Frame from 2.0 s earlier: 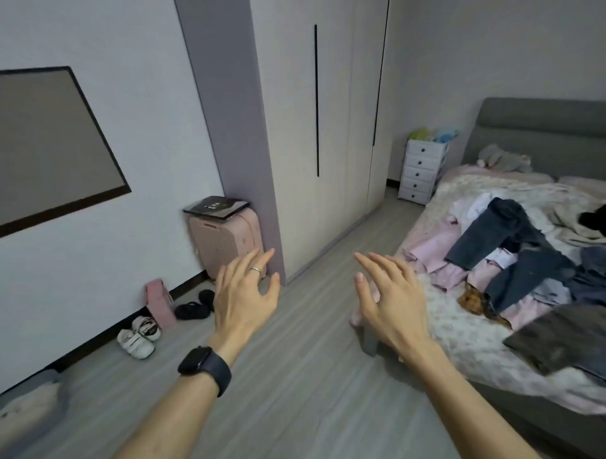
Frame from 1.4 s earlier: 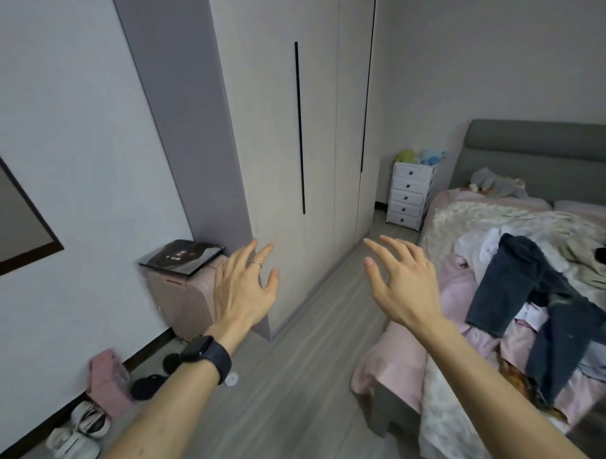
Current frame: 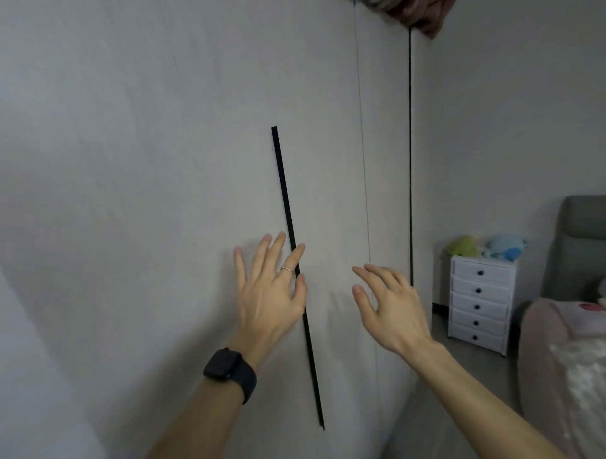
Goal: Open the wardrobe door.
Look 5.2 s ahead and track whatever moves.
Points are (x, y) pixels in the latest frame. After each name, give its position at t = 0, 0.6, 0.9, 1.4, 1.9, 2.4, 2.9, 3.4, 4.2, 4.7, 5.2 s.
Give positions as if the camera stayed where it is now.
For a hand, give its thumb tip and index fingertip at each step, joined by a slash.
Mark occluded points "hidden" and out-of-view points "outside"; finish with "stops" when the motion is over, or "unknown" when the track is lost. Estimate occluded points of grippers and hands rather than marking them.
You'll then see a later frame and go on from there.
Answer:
wardrobe door with long black handle: (166, 237) (166, 237) (158, 224) (180, 241) (229, 242) (285, 318) (298, 382) outside (264, 318) stops
plain wardrobe door without handle: (333, 218) (333, 218) (333, 218) (333, 218) (333, 218) (333, 218) (333, 218) (333, 218) (333, 218) (333, 218) (313, 204)
left hand: (297, 273)/(296, 245) (296, 222)/(274, 194) (290, 232)/(273, 195) (291, 238)/(276, 196) (328, 241)/(310, 203) (375, 304)/(349, 290) outside unknown
right hand: (358, 287)/(355, 271) (313, 216)/(309, 195) (304, 219)/(301, 196) (305, 221)/(303, 196) (337, 289)/(327, 274) (373, 351)/(359, 321) outside outside (361, 325)/(343, 318) (326, 236)/(319, 215) (319, 241)/(319, 213)

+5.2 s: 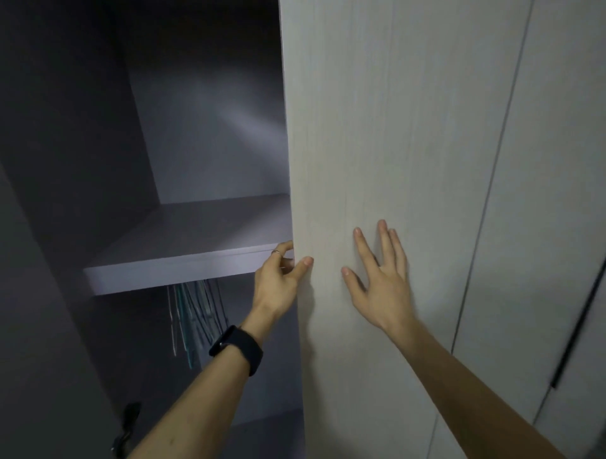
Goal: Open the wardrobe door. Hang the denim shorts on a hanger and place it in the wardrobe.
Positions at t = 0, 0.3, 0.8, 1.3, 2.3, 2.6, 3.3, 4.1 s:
plain wardrobe door without handle: (388, 213) (393, 263) (489, 375) (591, 345) outside stops
left hand: (309, 257)/(301, 244) (325, 291)/(321, 268) (458, 399)/(458, 339) outside outside unknown
right hand: (348, 268)/(363, 231) (326, 359)/(354, 300) outside/(484, 424) outside unknown

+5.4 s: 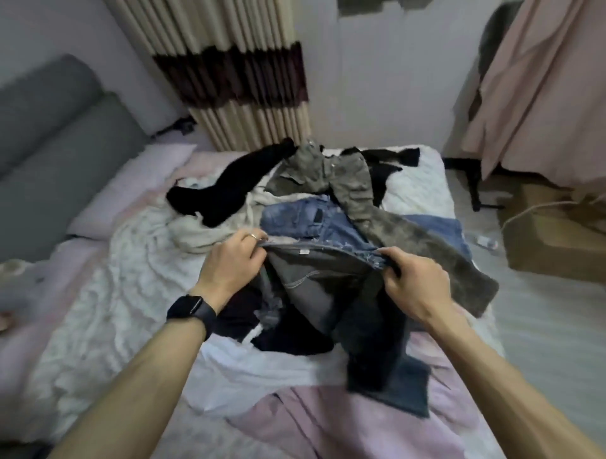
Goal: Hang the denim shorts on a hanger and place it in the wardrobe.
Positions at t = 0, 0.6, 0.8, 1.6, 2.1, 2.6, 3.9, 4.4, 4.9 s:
frayed blue denim garment: (346, 298) outside hidden hidden hidden hidden hidden hidden hidden
left hand: (260, 247)/(263, 237) outside unknown
right hand: (384, 268)/(375, 249) outside outside unknown

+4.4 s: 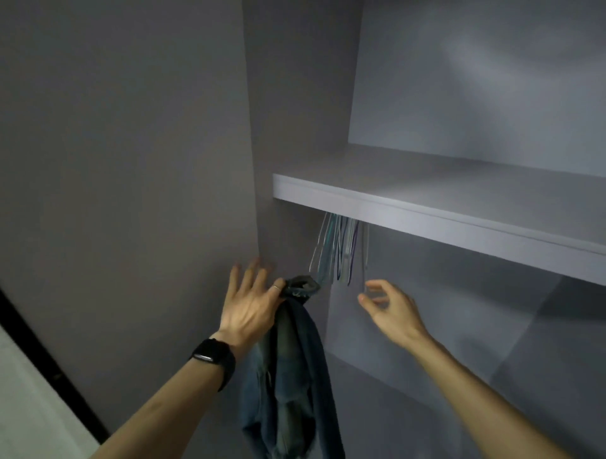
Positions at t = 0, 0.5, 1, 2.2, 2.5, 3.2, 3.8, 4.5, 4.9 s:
frayed blue denim garment: (292, 374) (254, 329) (252, 345) outside outside outside (395, 457) (405, 438) (381, 455)
white wire hanger: (366, 256) (369, 239) (380, 240) (417, 422) (448, 435) outside (476, 416) (502, 427) outside
left hand: (275, 303)/(273, 288) (234, 264)/(236, 255) (235, 273)/(236, 261) (357, 440)/(390, 427) (385, 450)/(433, 439) (423, 412)/(404, 368) (378, 377)/(363, 370) (375, 365)/(369, 374) (401, 364)/(399, 361)
right hand: (360, 296)/(364, 285) (358, 267)/(372, 264) (374, 260)/(375, 268) outside (485, 384)/(475, 402) (418, 388)/(416, 401) (463, 377)/(460, 387) (499, 417)/(501, 430) outside

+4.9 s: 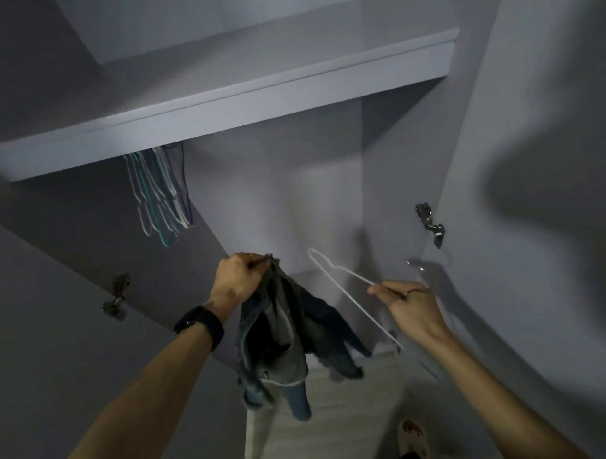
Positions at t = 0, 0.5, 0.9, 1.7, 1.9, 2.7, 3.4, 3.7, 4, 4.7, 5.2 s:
frayed blue denim garment: (284, 336) (330, 334) (290, 329) (243, 334) (235, 332) (267, 309) (260, 302) (261, 311) (258, 289) (272, 300) (262, 334)
white wire hanger: (369, 298) (353, 318) (311, 319) (277, 313) (269, 311) (246, 251) (239, 238) (249, 237) (246, 235) (241, 244) (248, 254)
left hand: (265, 260)/(265, 259) (321, 283)/(326, 279) (293, 292)/(289, 288) (219, 297)/(246, 287) (211, 298)/(231, 286) (224, 260)/(217, 255) (222, 247)/(213, 249) (230, 245)/(223, 244) (219, 247)/(209, 239) (236, 244)/(228, 249) (246, 260)/(241, 262)
right hand: (374, 288)/(369, 291) (337, 296)/(345, 309) (295, 296)/(295, 307) (262, 291)/(270, 296) (262, 280)/(270, 275) (294, 210)/(303, 216) (271, 294)/(283, 298) (257, 305)/(270, 307) (265, 250)/(284, 246) (266, 245)/(273, 235) (271, 239)/(261, 239)

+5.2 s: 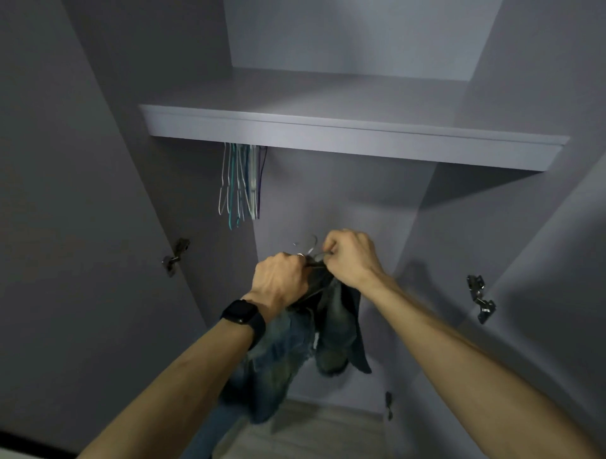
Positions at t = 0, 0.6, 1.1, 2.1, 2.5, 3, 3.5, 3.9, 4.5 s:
frayed blue denim garment: (298, 336) (280, 301) (277, 314) (283, 317) (267, 300) (262, 285) (278, 297) (292, 309) (307, 308)
white wire hanger: (311, 260) (272, 244) (269, 266) (280, 242) (248, 228) (210, 234) (285, 229) (291, 241) (299, 243)
left hand: (309, 265)/(300, 265) (277, 244)/(265, 255) (270, 269)/(262, 273) (279, 253)/(276, 251) (274, 222)/(256, 250) (222, 234)/(210, 242) (299, 238)/(282, 241) (297, 235)/(288, 249) (305, 243)/(292, 250)
right hand: (333, 254)/(325, 252) (350, 261)/(352, 262) (353, 255)/(350, 259) (305, 243)/(309, 242) (343, 279)/(351, 269) (378, 235)/(371, 232) (298, 249)/(312, 238) (305, 230)/(302, 231) (339, 253)/(347, 260)

